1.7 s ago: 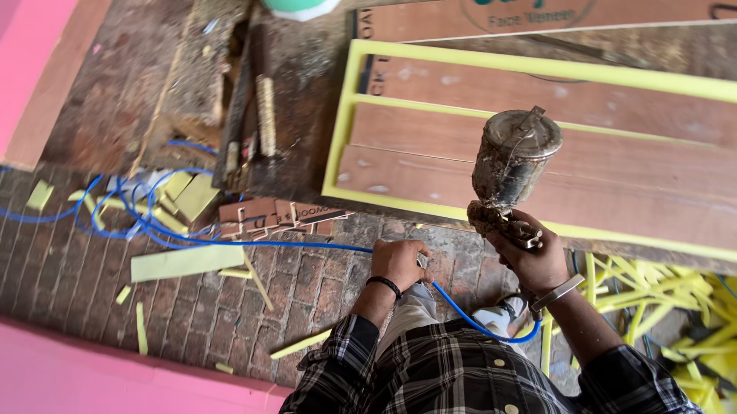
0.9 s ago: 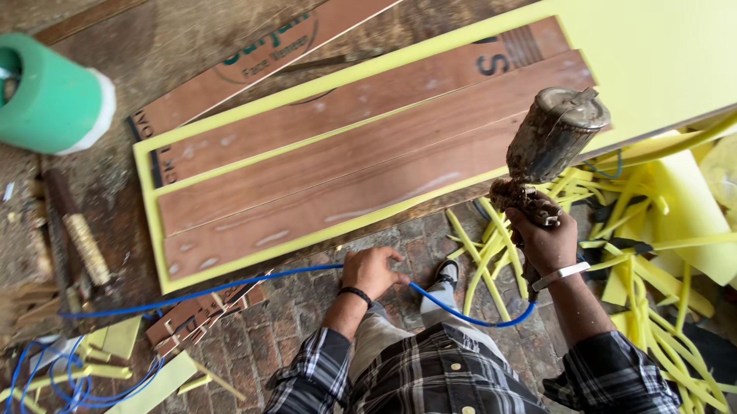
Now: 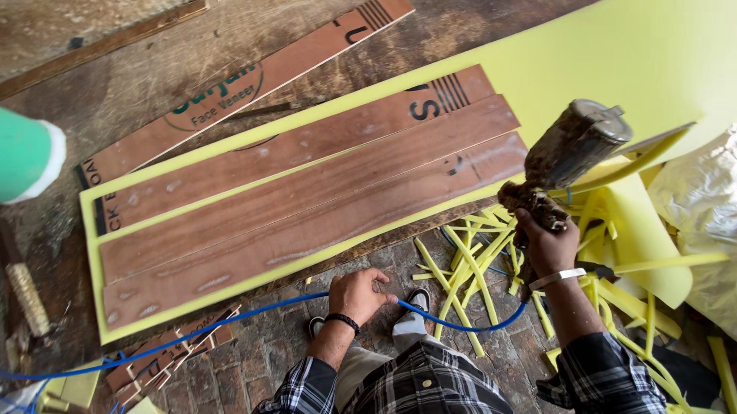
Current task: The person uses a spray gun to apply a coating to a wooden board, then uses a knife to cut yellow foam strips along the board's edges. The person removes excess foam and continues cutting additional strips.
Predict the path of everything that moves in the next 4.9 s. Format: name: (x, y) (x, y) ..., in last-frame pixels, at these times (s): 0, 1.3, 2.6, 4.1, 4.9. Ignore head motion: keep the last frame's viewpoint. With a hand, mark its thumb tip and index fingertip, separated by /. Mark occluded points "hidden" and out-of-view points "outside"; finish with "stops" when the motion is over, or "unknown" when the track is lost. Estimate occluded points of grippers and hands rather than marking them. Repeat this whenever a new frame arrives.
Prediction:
metal spray gun: (557, 167) (208, 251) (486, 176) (274, 187) (84, 198)
blue air hose: (236, 319) outside (240, 335) outside outside
left hand: (397, 302)/(385, 285) (253, 385)/(238, 369) (394, 320)/(379, 298) (299, 365)/(281, 351) (157, 411)/(146, 402)
right hand: (519, 212)/(529, 199) (231, 303)/(231, 273) (467, 231)/(471, 212) (291, 244)/(287, 221) (112, 255)/(112, 237)

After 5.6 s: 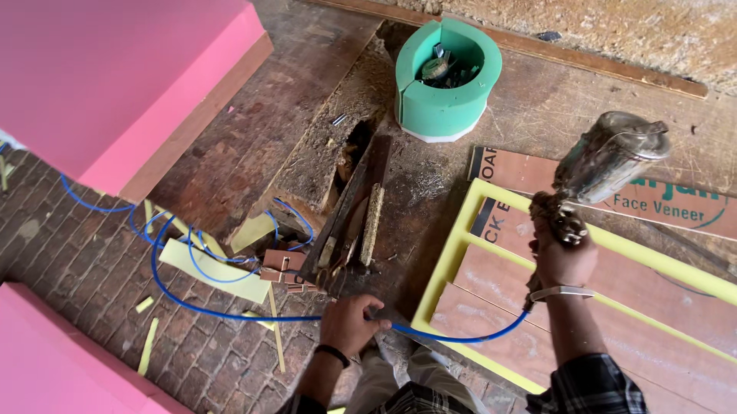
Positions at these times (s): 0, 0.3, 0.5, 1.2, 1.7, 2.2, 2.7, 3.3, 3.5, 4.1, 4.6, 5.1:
metal spray gun: (590, 182) (590, 169) (590, 183) (715, 229) outside outside outside outside outside outside outside outside
blue air hose: (236, 317) (231, 294) (244, 269) (310, 308) (360, 353) (388, 356) (475, 380) outside outside outside outside outside
left hand: (388, 327)/(378, 310) (386, 306)/(378, 288) (388, 306)/(385, 287) (459, 340)/(448, 317) (515, 379)/(503, 353) (546, 381)/(530, 356) outside/(609, 388) outside outside outside outside outside
right hand: (540, 216)/(550, 215) (541, 206)/(550, 205) (539, 220)/(545, 221) (644, 262)/(647, 262) (718, 302)/(722, 295) outside outside outside outside outside outside outside

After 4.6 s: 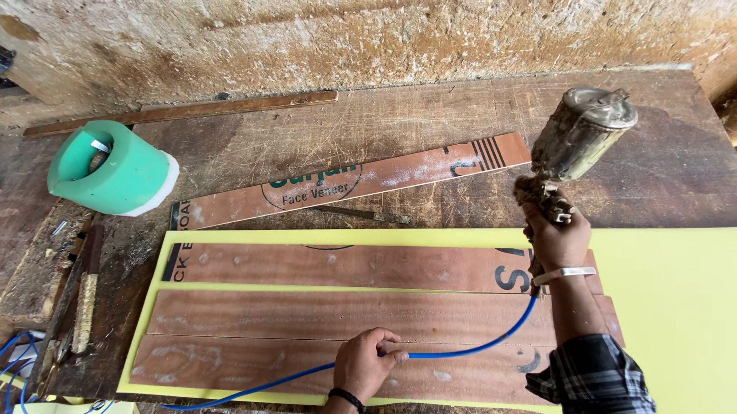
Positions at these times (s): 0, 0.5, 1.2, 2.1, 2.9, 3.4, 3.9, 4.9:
metal spray gun: (567, 158) (617, 138) (519, 183) (201, 212) (49, 223) (34, 217) (44, 228) (20, 234)
blue air hose: (271, 384) (287, 396) (211, 411) outside outside outside outside outside
plywood strip printed BLO and G: (409, 374) (409, 374) (409, 374) (409, 374) (409, 374) (409, 374) (409, 374) (435, 341)
left hand: (406, 357)/(394, 341) (407, 372)/(396, 371) (348, 369)/(336, 367) (152, 394)/(148, 385) (33, 410)/(28, 399) (4, 395)/(8, 387) (19, 370)/(27, 363) (173, 338)/(189, 325)
right hand: (529, 203)/(547, 182) (568, 187)/(582, 173) (490, 225)/(497, 212) (239, 253)/(251, 231) (105, 258)/(122, 249) (75, 246)/(104, 231) (88, 263)/(116, 241) (307, 413)/(320, 397)

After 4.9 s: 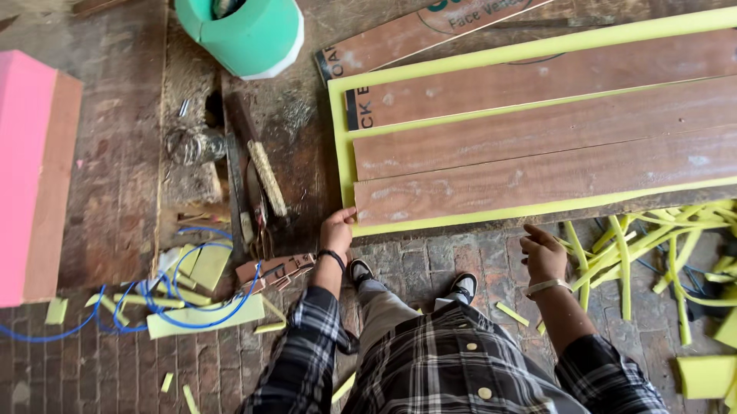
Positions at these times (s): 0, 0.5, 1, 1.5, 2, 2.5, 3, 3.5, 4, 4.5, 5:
plywood strip printed BLO and G: (564, 177) (558, 175) (575, 152) (555, 148) (580, 139) (548, 146) (523, 170) (520, 171) (564, 168) (564, 172) (563, 183)
left hand: (344, 225)/(352, 212) (339, 215)/(350, 196) (346, 208)/(349, 188) (347, 195)/(343, 179) (341, 184)/(335, 180) (323, 203)/(317, 205) (342, 204)/(338, 207) (341, 205)/(336, 207) (332, 205)/(325, 205) (321, 205)/(312, 203) (313, 207)/(303, 199)
right hand: (520, 239)/(523, 225) (523, 225)/(524, 210) (515, 205)/(517, 194) (523, 190)/(536, 175) (562, 171)/(598, 128) (558, 169)/(568, 112) (544, 195)/(524, 138) (539, 201)/(518, 143) (532, 204)/(513, 148) (529, 202)/(510, 150) (522, 212)/(506, 158)

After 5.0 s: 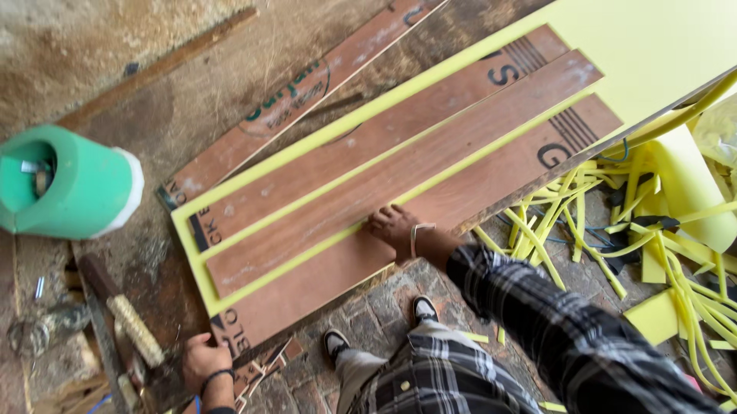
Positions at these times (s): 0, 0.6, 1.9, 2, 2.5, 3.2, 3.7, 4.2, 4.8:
plywood strip printed BLO and G: (426, 219) (441, 200) (478, 193) (478, 192) (467, 197) (462, 202) (475, 193) (459, 206) (456, 209)
left hand: (219, 342)/(208, 339) (472, 216)/(457, 176) (485, 214)/(482, 169) (483, 213)/(481, 170) (484, 211)/(479, 170) (485, 213)/(482, 172) (499, 202)/(497, 158) (493, 215)/(491, 174) (489, 218)/(486, 178)
right hand: (397, 264)/(362, 225) (524, 220)/(527, 211) (580, 149)/(577, 159) (581, 150)/(578, 159) (584, 145)/(580, 154) (583, 144)/(580, 153) (629, 114)/(624, 110) (599, 118)/(599, 116) (592, 121)/(598, 105)

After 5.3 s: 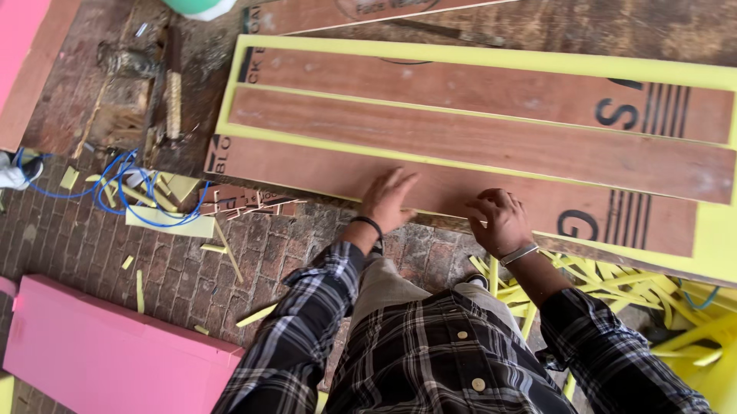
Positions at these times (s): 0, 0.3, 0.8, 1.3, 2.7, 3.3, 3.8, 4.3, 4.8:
plywood strip printed BLO and G: (443, 193) (408, 183) (361, 175) (338, 163) (370, 158) (359, 165) (413, 169) stops
left hand: (413, 215)/(416, 173) (278, 184)/(264, 161) (248, 185)/(242, 167) (244, 181)/(236, 173) (233, 165)/(237, 159) (244, 162)/(244, 158) (296, 167)/(294, 152) (262, 113)/(258, 105) (250, 100)/(252, 104)
right hand: (473, 217)/(469, 203) (383, 208)/(379, 186) (255, 188)/(253, 144) (243, 179)/(235, 140) (256, 174)/(249, 143) (259, 184)/(256, 150) (350, 182)/(358, 161) (364, 184)/(371, 159) (375, 156)/(388, 136)

